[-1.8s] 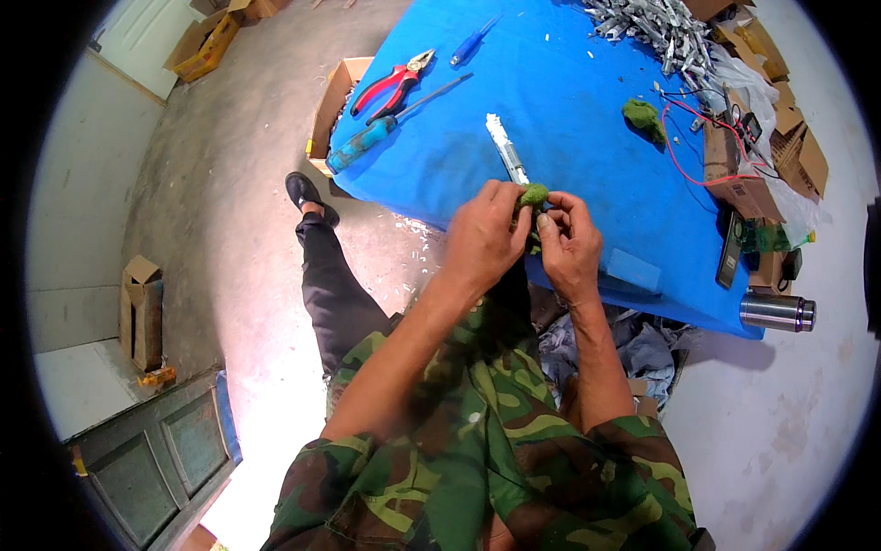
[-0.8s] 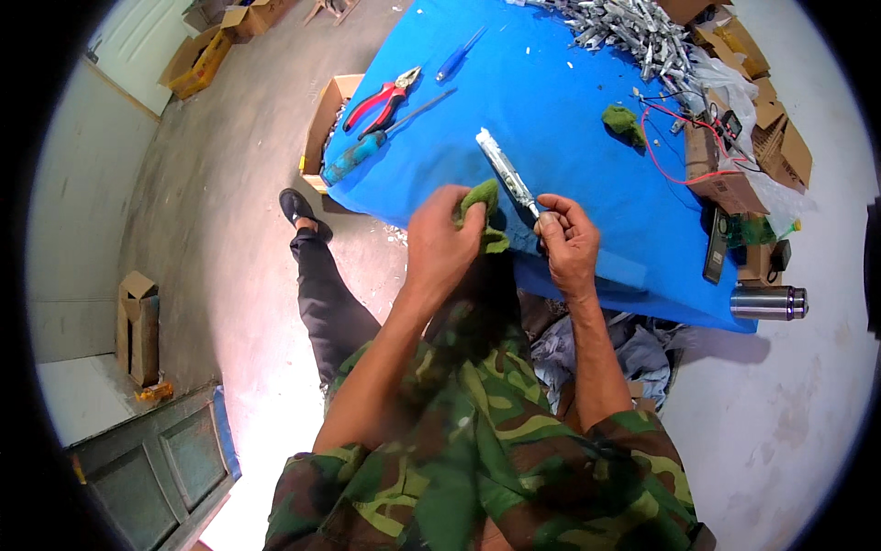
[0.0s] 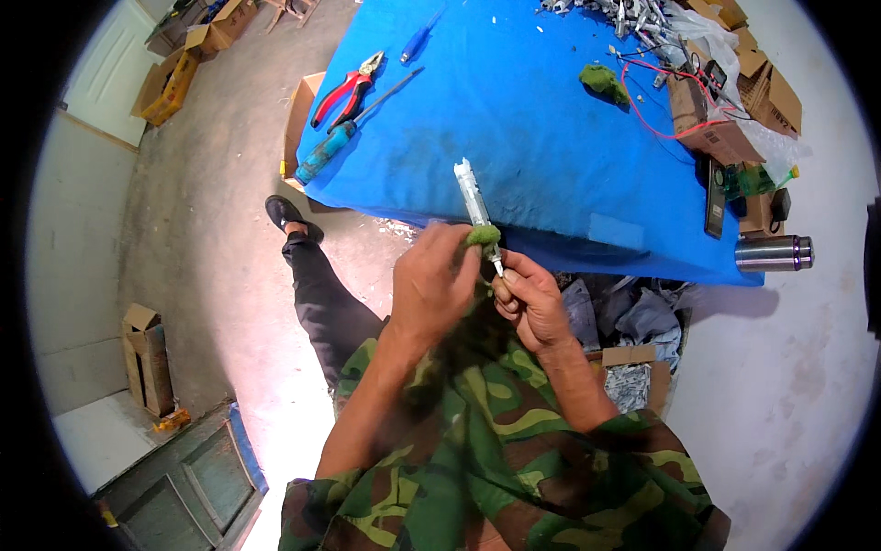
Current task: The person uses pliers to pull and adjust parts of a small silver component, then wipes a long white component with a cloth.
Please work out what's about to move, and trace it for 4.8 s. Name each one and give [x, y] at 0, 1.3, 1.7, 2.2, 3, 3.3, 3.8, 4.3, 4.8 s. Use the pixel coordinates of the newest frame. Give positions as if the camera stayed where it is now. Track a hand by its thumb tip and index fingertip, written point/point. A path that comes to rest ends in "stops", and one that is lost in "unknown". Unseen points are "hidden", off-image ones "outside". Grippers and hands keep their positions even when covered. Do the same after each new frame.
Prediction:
green cloth: [482, 238] [454, 197] [473, 223] [467, 204] [481, 225] [461, 194] [497, 244] [468, 211] [483, 218]
long white and silver component: [478, 215] [478, 233] [486, 238] [481, 234] [483, 235] [480, 232] [483, 227] [488, 237] [492, 236]
left hand: [471, 247]/[472, 231] [448, 197]/[445, 182] [467, 234]/[468, 215] [466, 211]/[465, 197] [476, 238]/[478, 220] [461, 200]/[457, 187] [493, 260]/[495, 244] [464, 218]/[459, 204] [477, 230]/[476, 214]
right hand: [506, 274]/[490, 253] [491, 266]/[475, 276] [497, 265]/[485, 285] [495, 264]/[485, 288] [499, 264]/[479, 252] [502, 263]/[480, 253] [509, 261]/[484, 261] [511, 261]/[481, 258] [515, 260]/[488, 247]

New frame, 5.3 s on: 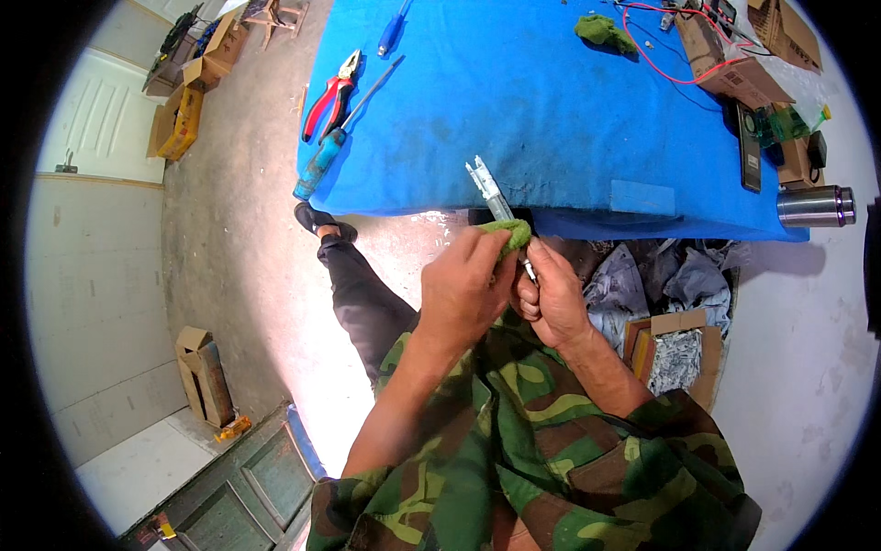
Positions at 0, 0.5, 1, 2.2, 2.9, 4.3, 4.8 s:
green cloth: [511, 233] [488, 216] [476, 194] [411, 118] stops
long white and silver component: [502, 215] [507, 222] [508, 224] [456, 273] [450, 314] [433, 298] [433, 302]
left hand: [503, 247]/[502, 226] [484, 234]/[479, 216] [468, 198]/[462, 185] [445, 232]/[445, 233] [436, 332]/[428, 297] [433, 317]/[403, 301] [429, 319]/[408, 302]
right hand: [533, 240]/[506, 245] [532, 240]/[502, 241] [535, 246]/[501, 243] [471, 293]/[463, 277] [467, 323]/[461, 316] [446, 309]/[454, 309] [447, 307]/[457, 318]

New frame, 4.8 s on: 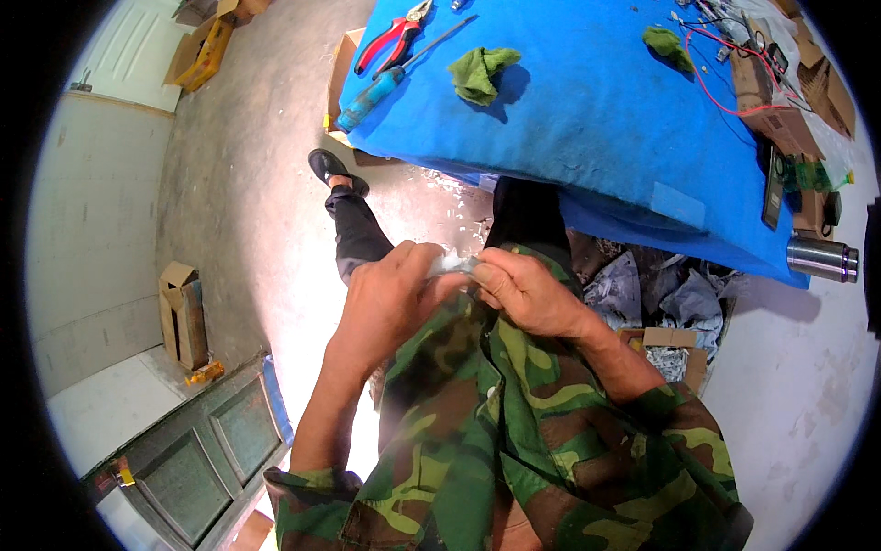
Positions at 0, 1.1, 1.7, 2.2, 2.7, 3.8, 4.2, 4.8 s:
long white and silver component: [463, 264] [457, 283] [455, 295] [451, 300] [450, 294] [456, 287] [457, 300] [470, 255]
left hand: [458, 281]/[437, 260] [425, 240]/[425, 276] [423, 232]/[428, 271] [413, 228]/[442, 282] [412, 231]/[442, 275] [418, 265]/[433, 270] [426, 261]/[430, 256] [471, 290]/[469, 286]
right hand: [478, 272]/[482, 286] [470, 278]/[457, 307] [462, 294]/[452, 315] [461, 300]/[453, 326] [464, 298]/[455, 318] [466, 291]/[456, 303] [466, 293]/[458, 303] [477, 256]/[457, 259]

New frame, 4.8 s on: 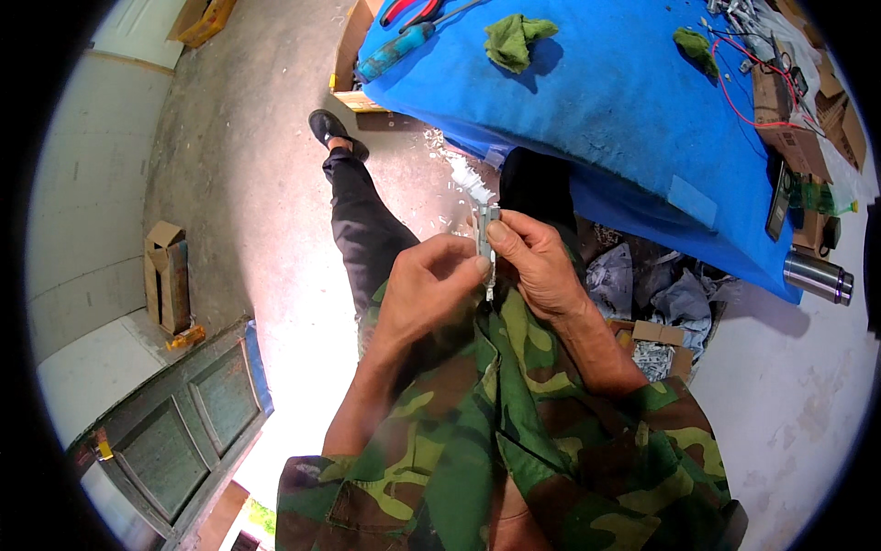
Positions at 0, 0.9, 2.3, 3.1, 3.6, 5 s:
long white and silver component: [485, 225] [492, 216] [483, 243] [483, 231] [479, 230] [471, 248]
left hand: [482, 261]/[478, 257] [484, 263]/[475, 266] [480, 237]/[476, 248] [463, 236]/[465, 232] [467, 238]/[466, 231] [456, 230]/[460, 221]
right hand: [493, 226]/[470, 228] [498, 218]/[484, 223] [490, 229]/[480, 219] [480, 244]/[488, 217] [482, 244]/[492, 221] [488, 259]/[486, 232]

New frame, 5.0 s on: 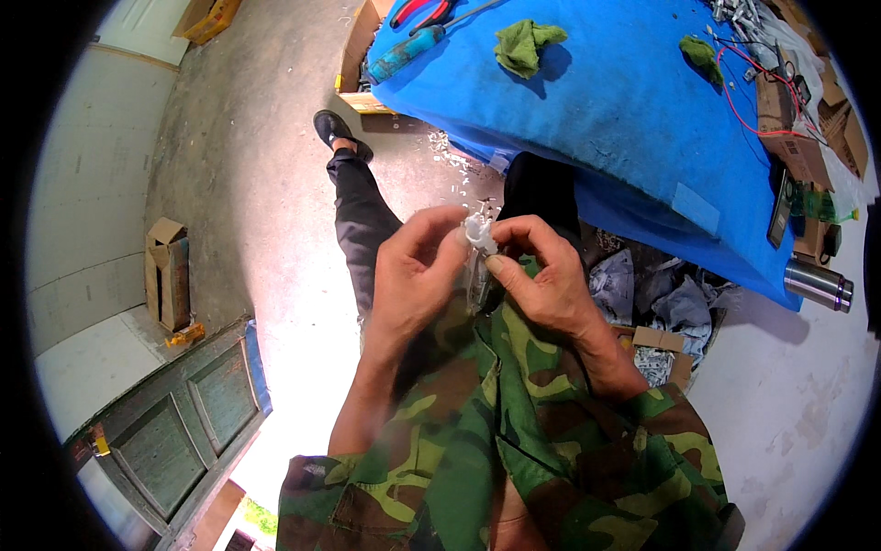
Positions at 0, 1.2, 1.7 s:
long white and silver component: [478, 252] [506, 243] [508, 241]
left hand: [463, 233]/[468, 224] [501, 264]/[491, 249] [460, 256]/[450, 249]
right hand: [495, 262]/[493, 236] [518, 239]/[496, 228] [541, 217]/[510, 203]

